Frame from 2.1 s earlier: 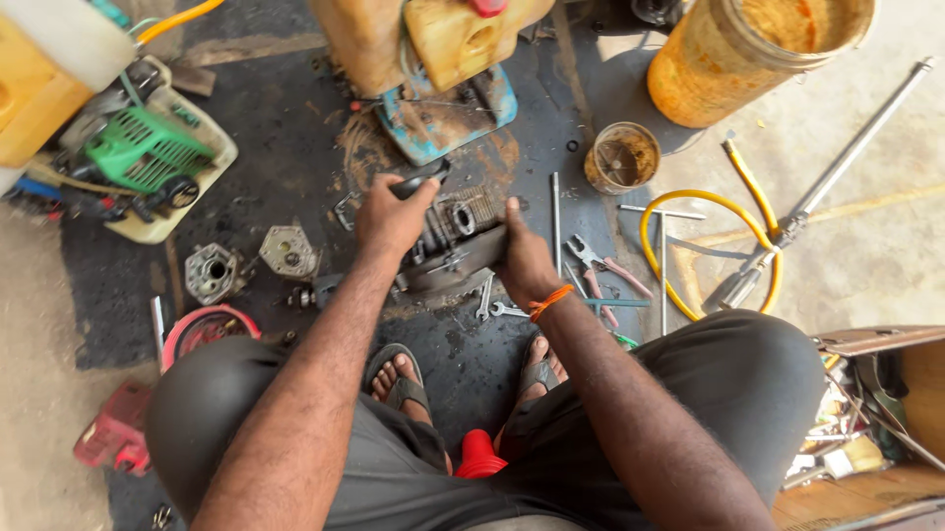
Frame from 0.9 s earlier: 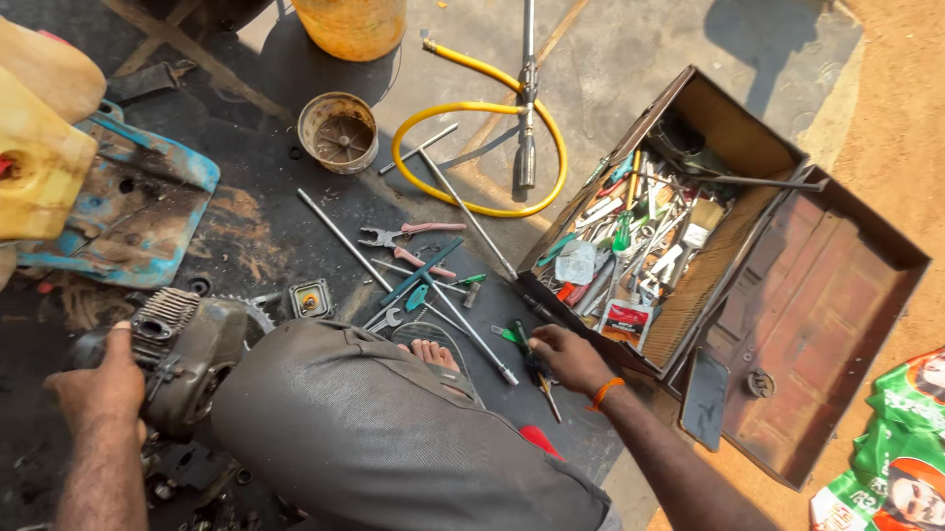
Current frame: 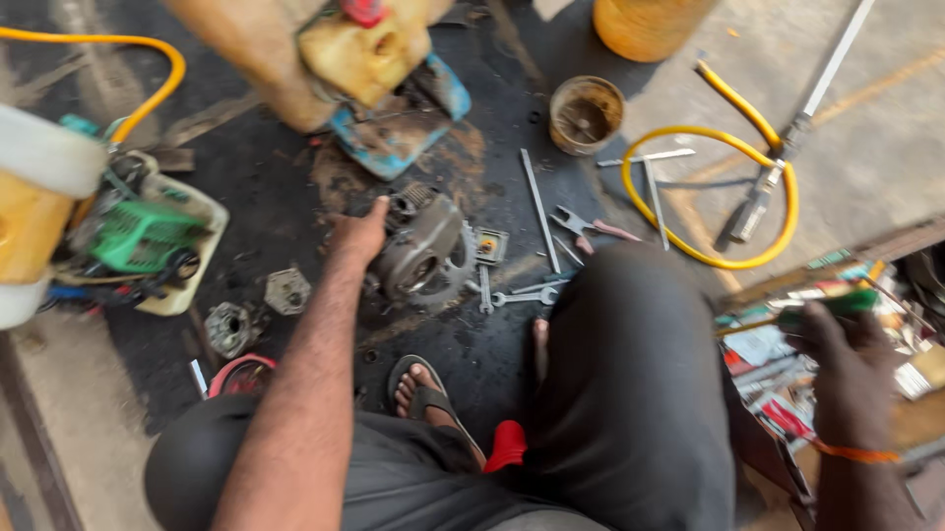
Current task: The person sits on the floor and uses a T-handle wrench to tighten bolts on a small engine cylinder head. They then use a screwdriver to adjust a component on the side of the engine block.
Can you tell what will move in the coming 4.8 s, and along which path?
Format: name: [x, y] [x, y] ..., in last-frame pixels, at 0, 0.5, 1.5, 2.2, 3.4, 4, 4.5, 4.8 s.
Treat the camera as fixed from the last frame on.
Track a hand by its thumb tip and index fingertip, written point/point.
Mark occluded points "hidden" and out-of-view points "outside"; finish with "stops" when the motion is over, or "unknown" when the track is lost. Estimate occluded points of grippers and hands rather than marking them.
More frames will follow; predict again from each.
small grey metal engine block: [421, 243] [427, 230] [432, 221] [363, 258] hidden [443, 215] [447, 238] [449, 246]
screwdriver with green handle and yellow shaft: [768, 320] [674, 125] [508, 197] [389, 222] [469, 228] [503, 225] [524, 228] [531, 257]
left hand: [387, 194]/[322, 212] [389, 183]/[339, 209] [380, 181]/[356, 213] [325, 197]/[327, 155] [399, 216]/[353, 154] [399, 179]/[363, 233] [466, 199]/[411, 164] [472, 212]/[442, 181]
right hand: [807, 308]/[804, 300] [762, 127]/[760, 110] [576, 182]/[570, 195] [518, 263]/[503, 243] [530, 249]/[513, 253] [529, 244]/[527, 247] [546, 252]/[545, 249] [553, 281]/[553, 262]

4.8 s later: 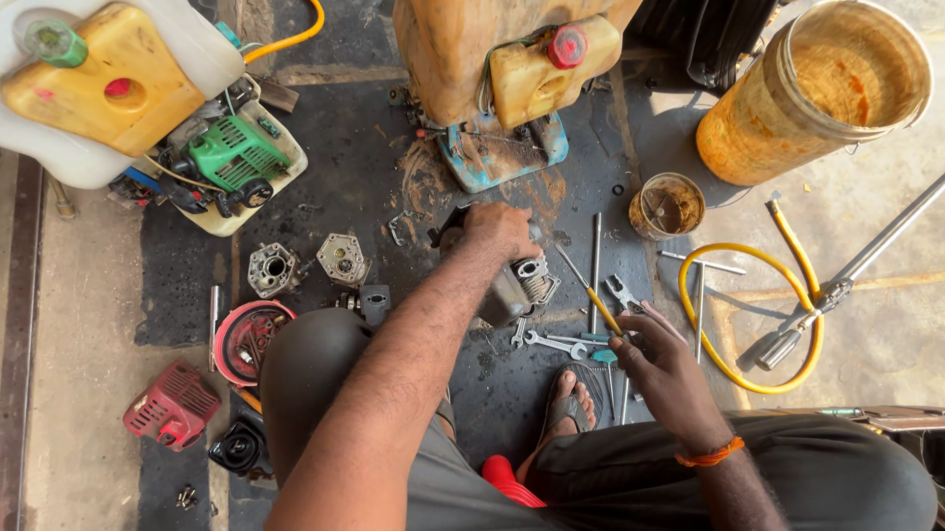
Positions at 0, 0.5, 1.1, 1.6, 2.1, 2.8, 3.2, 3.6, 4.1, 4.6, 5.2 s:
small grey metal engine block: [506, 274] [493, 285] [504, 293] [504, 293] [504, 293] [500, 296] [506, 293] stops
screwdriver with green handle and yellow shaft: [605, 314] [584, 313] [576, 293] [580, 275] [577, 284] [564, 303] [577, 278] [569, 305] [556, 288] [574, 296] [592, 315]
left hand: [542, 253]/[521, 215] [530, 245]/[491, 236] [535, 253]/[496, 251] [535, 253]/[494, 257] stops
right hand: [614, 343]/[614, 326] [598, 339]/[599, 321] [593, 318]/[590, 298] [605, 292]/[597, 285] [606, 303]/[593, 286] [591, 330]/[585, 311] [597, 294]/[592, 286] [583, 329]/[583, 307] [579, 316]/[584, 307] [589, 325]/[590, 308] [600, 351]/[602, 330]

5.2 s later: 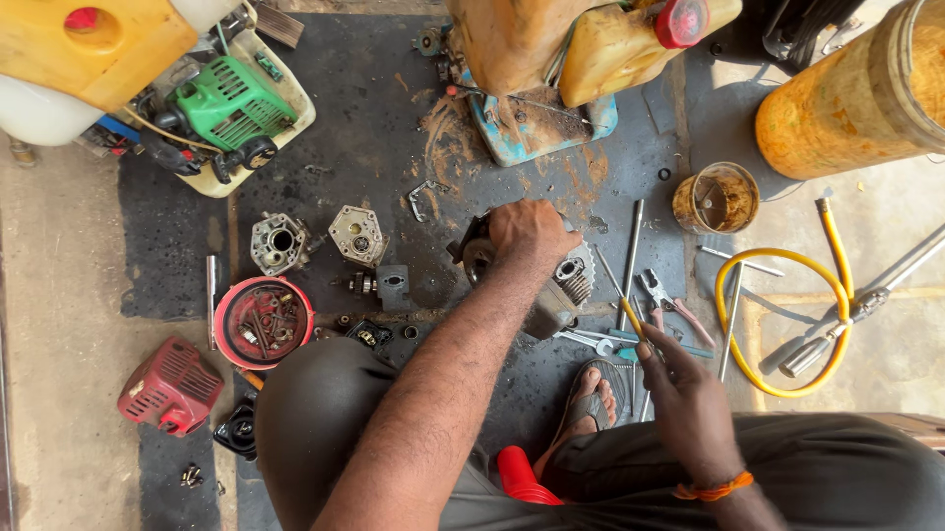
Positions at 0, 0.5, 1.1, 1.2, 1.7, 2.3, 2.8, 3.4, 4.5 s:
screwdriver with green handle and yellow shaft: [632, 317] [640, 322] [615, 338] [616, 342] [610, 325] [618, 322] [631, 352] [623, 326] [617, 321]
left hand: [579, 240]/[533, 239] [582, 254]/[547, 242] [576, 255]/[537, 207] [576, 252]/[535, 212] [576, 255]/[536, 215] [576, 255]/[538, 212] [577, 247]/[536, 222] stops
right hand: [640, 358]/[640, 333] [665, 351]/[654, 326] [632, 372]/[632, 349] [628, 381]/[626, 346] [632, 359]/[633, 345] [639, 348]/[633, 329] [647, 393]/[646, 361] [639, 359]/[648, 349] [632, 350]/[635, 337]

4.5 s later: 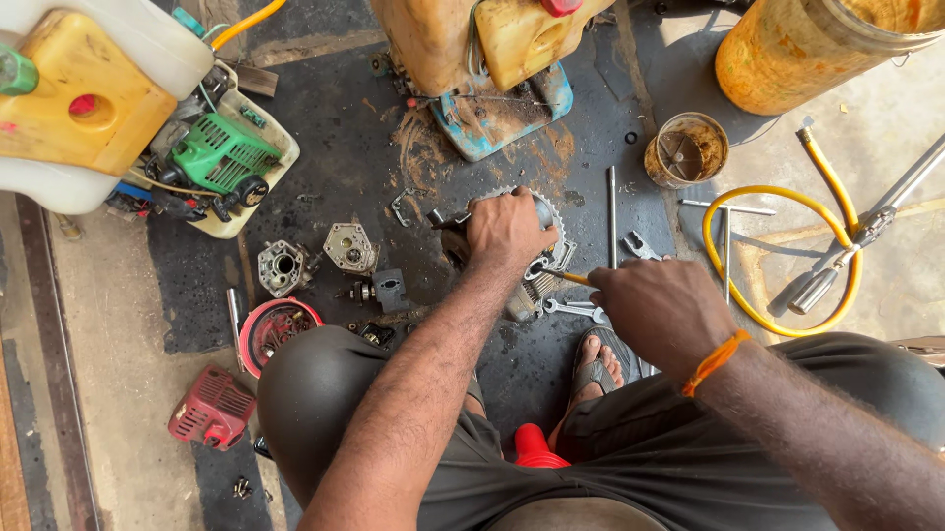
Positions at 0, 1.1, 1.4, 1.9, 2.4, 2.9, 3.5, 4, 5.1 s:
small grey metal engine block: [514, 257] [501, 254] [498, 251] [504, 257] [503, 257] [502, 258] [496, 249] [511, 249] [504, 256]
screwdriver with green handle and yellow shaft: [582, 279] [576, 287] [583, 309] [577, 288] [569, 285] [565, 283] [597, 312] [601, 274] [585, 268]
right hand: [598, 303]/[603, 291] [598, 313]/[600, 301] [598, 334]/[595, 306] [593, 312]/[596, 299] [590, 316]/[595, 304] [593, 310]/[598, 302] [609, 342]/[610, 330] [631, 293]/[631, 281] [601, 268]/[607, 267]

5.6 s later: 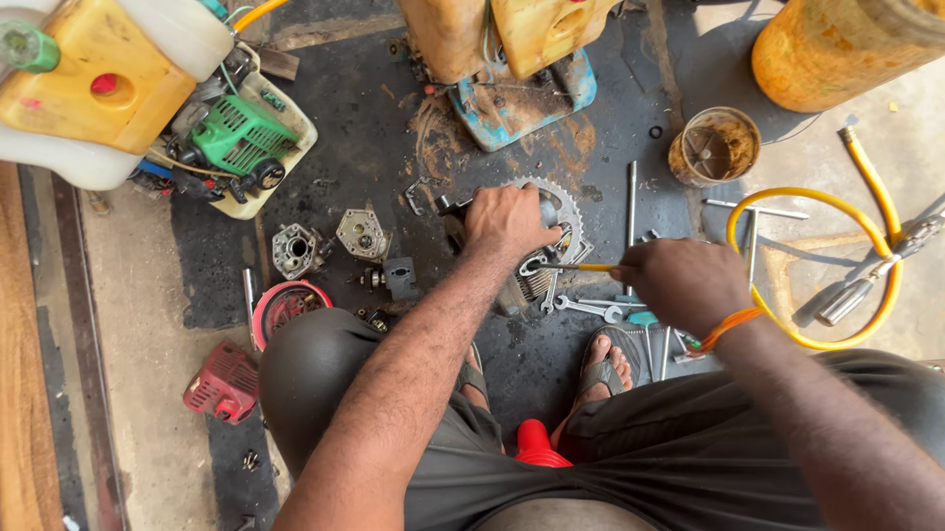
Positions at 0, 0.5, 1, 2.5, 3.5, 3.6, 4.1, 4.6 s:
small grey metal engine block: [514, 251] [503, 256] [503, 243] [524, 220] [534, 240] [537, 238] [542, 239] [545, 240]
screwdriver with green handle and yellow shaft: [600, 267] [627, 270] [651, 226] [592, 183] [598, 223] [608, 220] [582, 324] [557, 306]
left hand: [556, 234]/[519, 207] [551, 237]/[514, 202] [543, 248]/[537, 199] [542, 166]/[469, 141] [557, 203]/[522, 169] [555, 200]/[530, 165] [564, 197]/[544, 162] [563, 196]/[544, 162]
right hand: [618, 274]/[630, 273] [647, 290]/[638, 300] [665, 246]/[666, 247] [574, 201]/[578, 211] [574, 243]/[582, 253] [591, 242]/[596, 254] [594, 358]/[596, 339] [564, 327]/[571, 328]

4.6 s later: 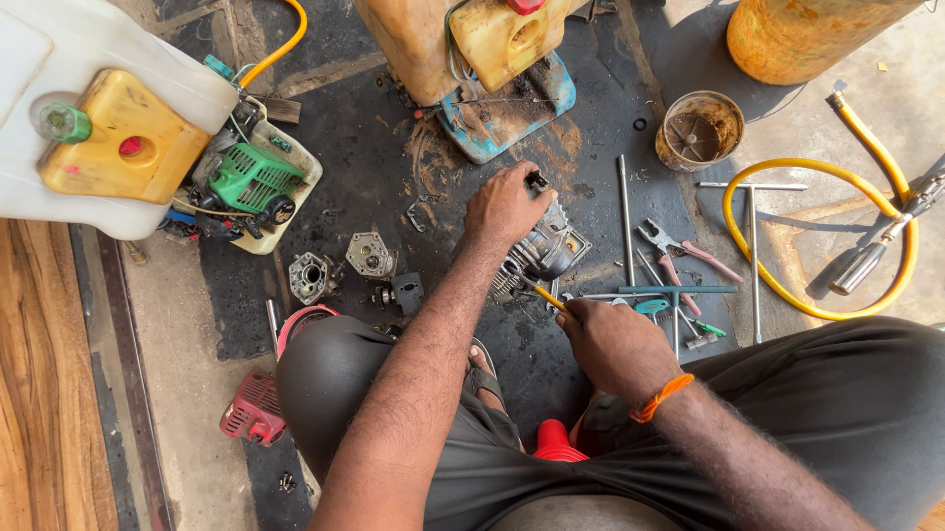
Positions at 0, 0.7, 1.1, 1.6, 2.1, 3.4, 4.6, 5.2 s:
right hand: [561, 320]/[571, 321] [558, 315]/[558, 337] [561, 310]/[562, 337] [557, 315]/[568, 320] [568, 323]/[570, 342] [560, 310]/[576, 321] stops

